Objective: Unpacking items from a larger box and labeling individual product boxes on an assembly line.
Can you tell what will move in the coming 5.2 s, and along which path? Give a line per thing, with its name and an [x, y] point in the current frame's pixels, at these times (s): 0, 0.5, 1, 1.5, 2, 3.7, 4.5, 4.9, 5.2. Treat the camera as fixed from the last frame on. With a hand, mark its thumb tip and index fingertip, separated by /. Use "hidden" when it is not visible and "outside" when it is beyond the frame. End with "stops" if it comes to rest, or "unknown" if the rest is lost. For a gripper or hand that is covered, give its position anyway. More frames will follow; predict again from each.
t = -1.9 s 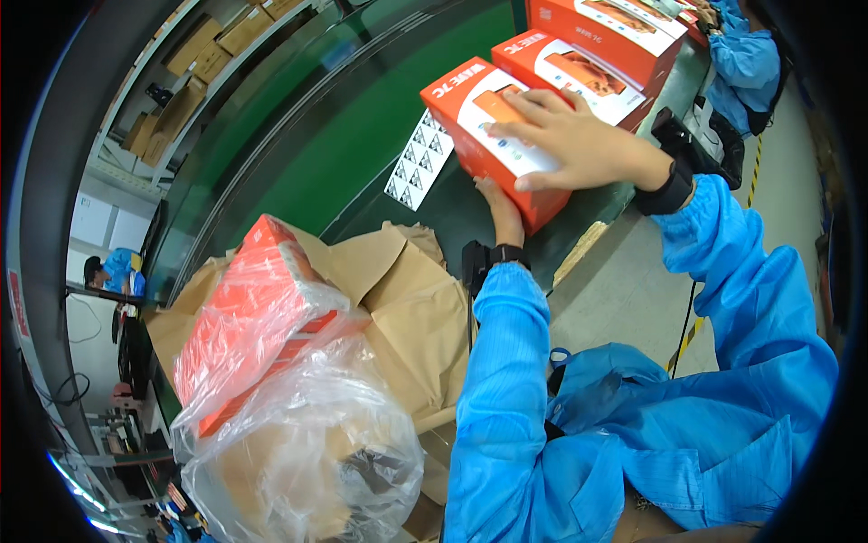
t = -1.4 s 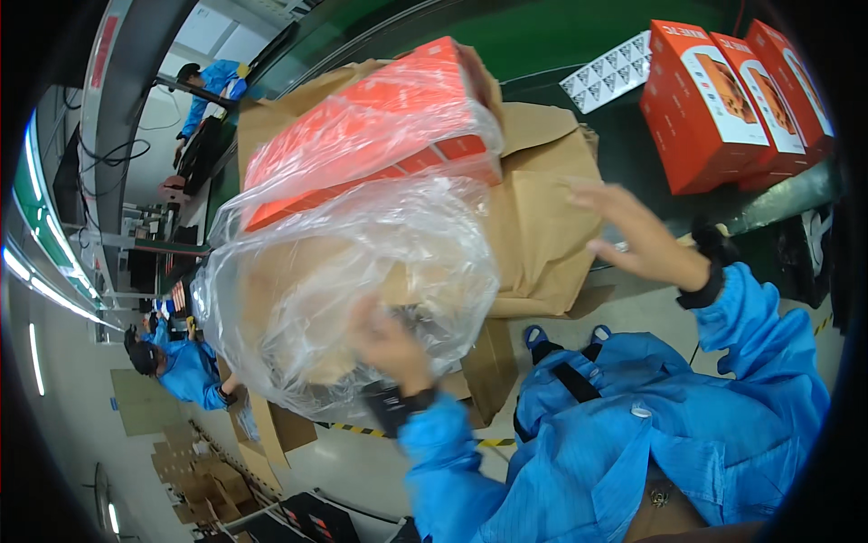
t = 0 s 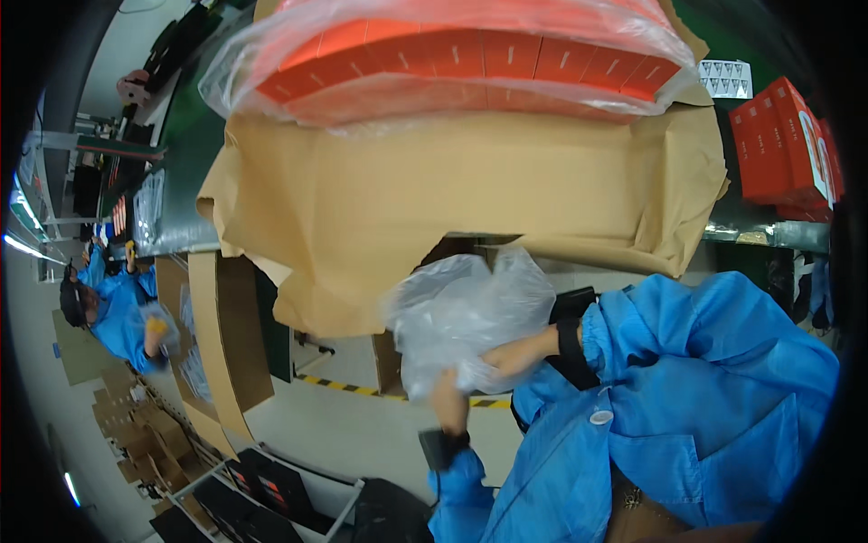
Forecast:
clear plastic bag: [468, 319] [455, 296] [467, 299] stops
clear plastic bag: [454, 61] [454, 61] [482, 35] [483, 20] [502, 15] stops
stack of orange phone boxes: [570, 57] [570, 57] [570, 57] [570, 57] [570, 57] [570, 57] [568, 116] [605, 179] [722, 230]
left hand: [464, 386]/[450, 373] [454, 332]/[448, 330] [467, 70]/[469, 15] outside [422, 33]/[414, 15] [468, 58]/[448, 29] [424, 116]/[432, 117] [490, 258]/[503, 238] [615, 304]/[611, 269]
right hand: [488, 385]/[477, 378] [639, 208]/[623, 189] [669, 25]/[667, 1] [559, 39]/[553, 16] [658, 43]/[655, 23] [692, 48]/[670, 38] [685, 112]/[669, 91] [744, 263]/[759, 160] [817, 333]/[835, 250]

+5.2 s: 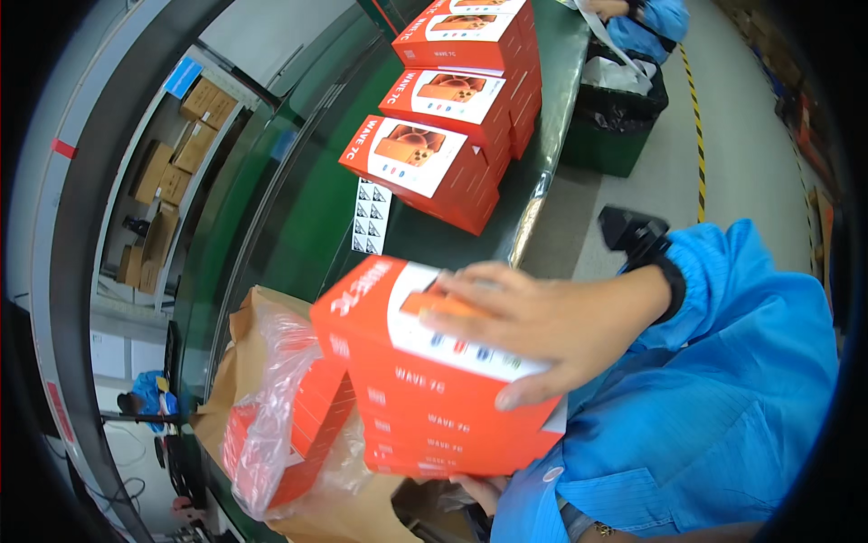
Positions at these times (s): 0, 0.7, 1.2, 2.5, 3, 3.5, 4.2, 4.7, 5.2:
stack of orange phone boxes: [441, 373] [394, 220] [371, 217] [380, 204] stops
stack of orange phone boxes: [309, 414] [309, 414] [309, 414] [314, 368] [382, 478] [304, 526] [272, 302] [333, 297] [358, 250]
left hand: [457, 470]/[459, 435] [427, 285]/[431, 270] [463, 316]/[463, 297] [326, 432]/[323, 424] [419, 527]/[418, 512] [408, 538]/[398, 520] [338, 355]/[346, 317] [392, 311]/[408, 291] [400, 290]/[412, 272]
right hand: [501, 406]/[430, 318] [329, 231]/[325, 179] [353, 239]/[327, 198] [351, 337]/[345, 325] [413, 470]/[390, 435] outside/[288, 521] [276, 364]/[212, 292] [344, 342]/[287, 304] [350, 294]/[297, 258]

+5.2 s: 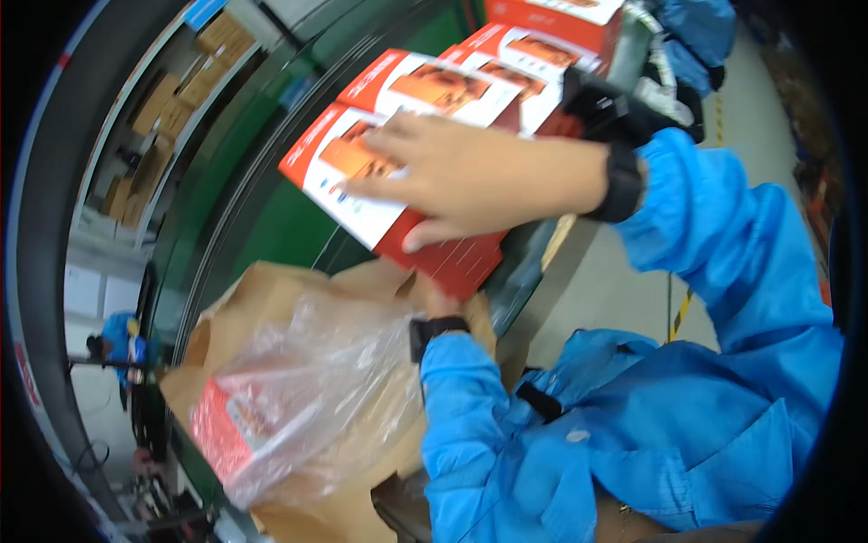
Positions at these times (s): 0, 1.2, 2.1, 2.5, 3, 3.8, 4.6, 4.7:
clear plastic bag: [312, 394] [312, 394] [296, 442] [259, 461] [254, 419] [253, 426] [266, 440] [264, 443]
brown wrapping paper: [305, 319] [277, 375] [395, 448] [356, 411] stops
stack of orange phone boxes: [393, 204] [424, 187] stops
stack of orange phone boxes: [231, 424] [231, 424] [231, 424] [231, 424] [246, 489] [259, 487] [269, 504] [269, 504]
left hand: [416, 258]/[428, 242] [387, 314]/[367, 305] [292, 507]/[302, 503] [194, 522]/[191, 514] [239, 512]/[234, 511] [265, 530]/[270, 516] outside outside
right hand: [406, 247]/[347, 191] [433, 371]/[377, 337] [307, 391]/[277, 364] [275, 513]/[270, 509] [250, 445]/[245, 426] [250, 440]/[261, 447] [285, 474]/[261, 473] [233, 454]/[217, 448]

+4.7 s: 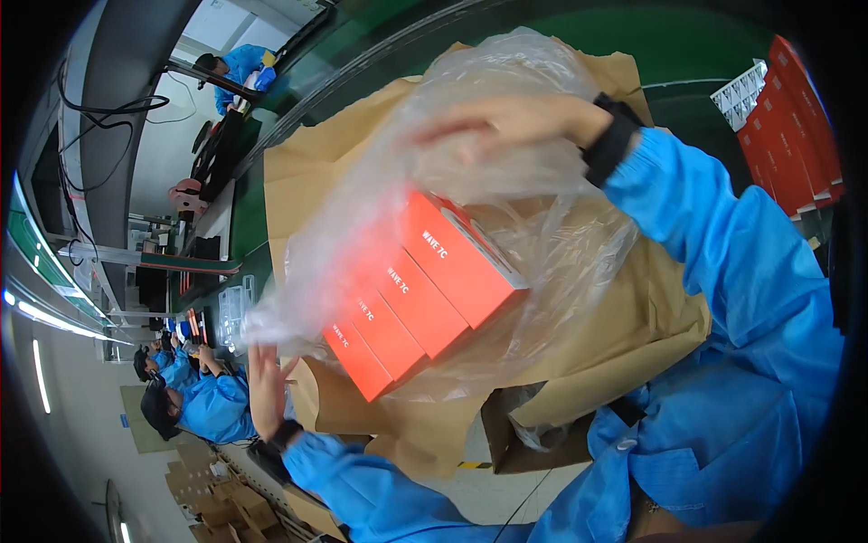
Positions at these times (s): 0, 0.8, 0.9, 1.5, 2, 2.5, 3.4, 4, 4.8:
clear plastic bag: [454, 197] [505, 177] stops
stack of orange phone boxes: [414, 292] [415, 276] [419, 278] [742, 89] [763, 144] [780, 139] stops
stack of orange phone boxes: [484, 200] [484, 200] [484, 200] [484, 200] [484, 200] [437, 275] [697, 110] [656, 143] [701, 150]
left hand: [285, 344]/[277, 319] [328, 365]/[345, 338] [339, 380]/[356, 348] [681, 165]/[681, 149] [735, 189]/[724, 174] [361, 326]/[361, 318] [619, 195]/[626, 166] [602, 201]/[624, 186] [668, 187]/[671, 182]
right hand: [468, 166]/[416, 148] [478, 266]/[464, 220] [472, 279]/[460, 219] unknown

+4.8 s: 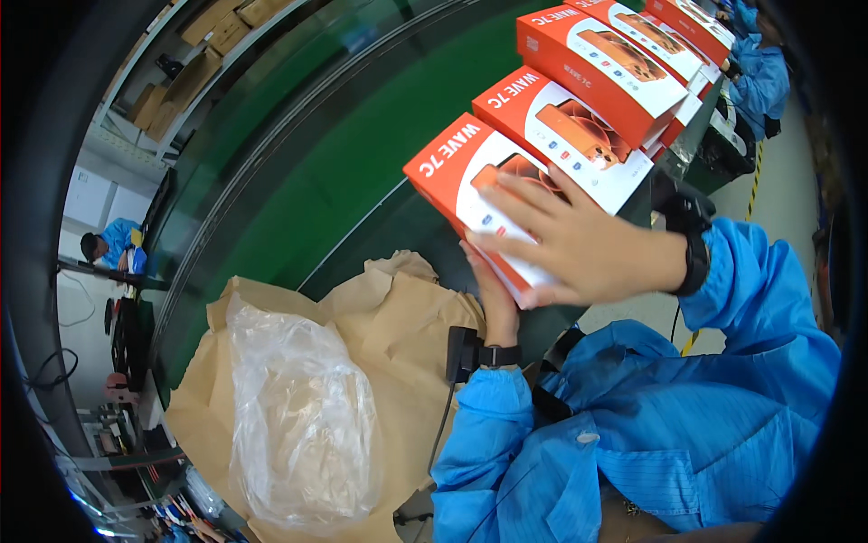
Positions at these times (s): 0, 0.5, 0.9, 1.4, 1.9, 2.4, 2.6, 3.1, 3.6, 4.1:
clear plastic bag: [301, 414] [301, 414] [301, 414] [269, 449] outside outside hidden hidden hidden outside
brown wrapping paper: [373, 387] [373, 387] [334, 417] [418, 402] [472, 437] outside outside outside outside outside
stack of orange phone boxes: [488, 204] [494, 255] stops
left hand: [475, 254]/[484, 239] [305, 448]/[289, 442] [270, 512]/[260, 532] [371, 423]/[361, 418] [545, 446]/[530, 455] [671, 523]/[663, 534] [690, 526]/[685, 531] [685, 541]/[701, 535] [721, 532]/[719, 526] [707, 533]/[707, 534]
right hand: [528, 289]/[492, 231] [460, 379]/[422, 335] [430, 314]/[409, 260] [388, 431]/[358, 397] [488, 477]/[459, 473] outside outside unknown

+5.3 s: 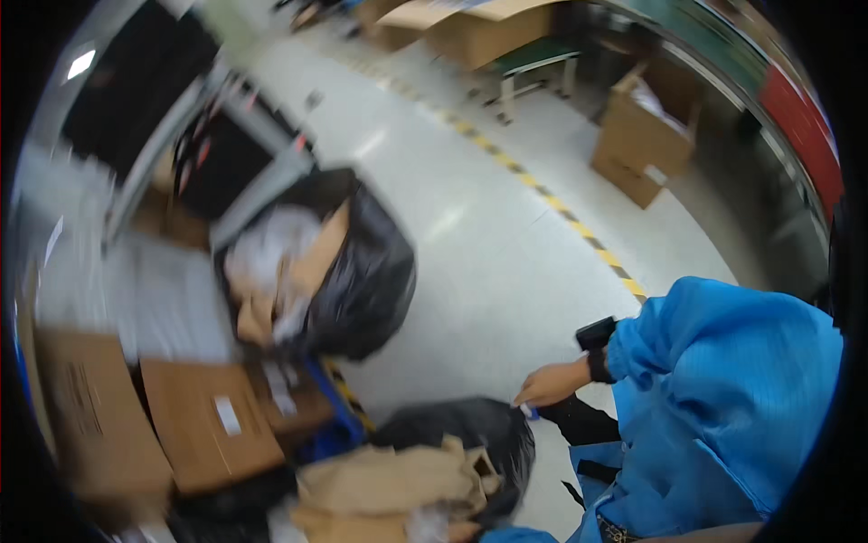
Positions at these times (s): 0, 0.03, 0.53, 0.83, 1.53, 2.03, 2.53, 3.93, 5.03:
left hand: [428, 484]/[425, 486] [428, 474]/[425, 476] [584, 280]/[580, 284] [639, 183]/[635, 188] unknown
right hand: [535, 407]/[519, 406] [551, 386]/[537, 383] [725, 261]/[717, 256] [760, 228]/[755, 224] unknown

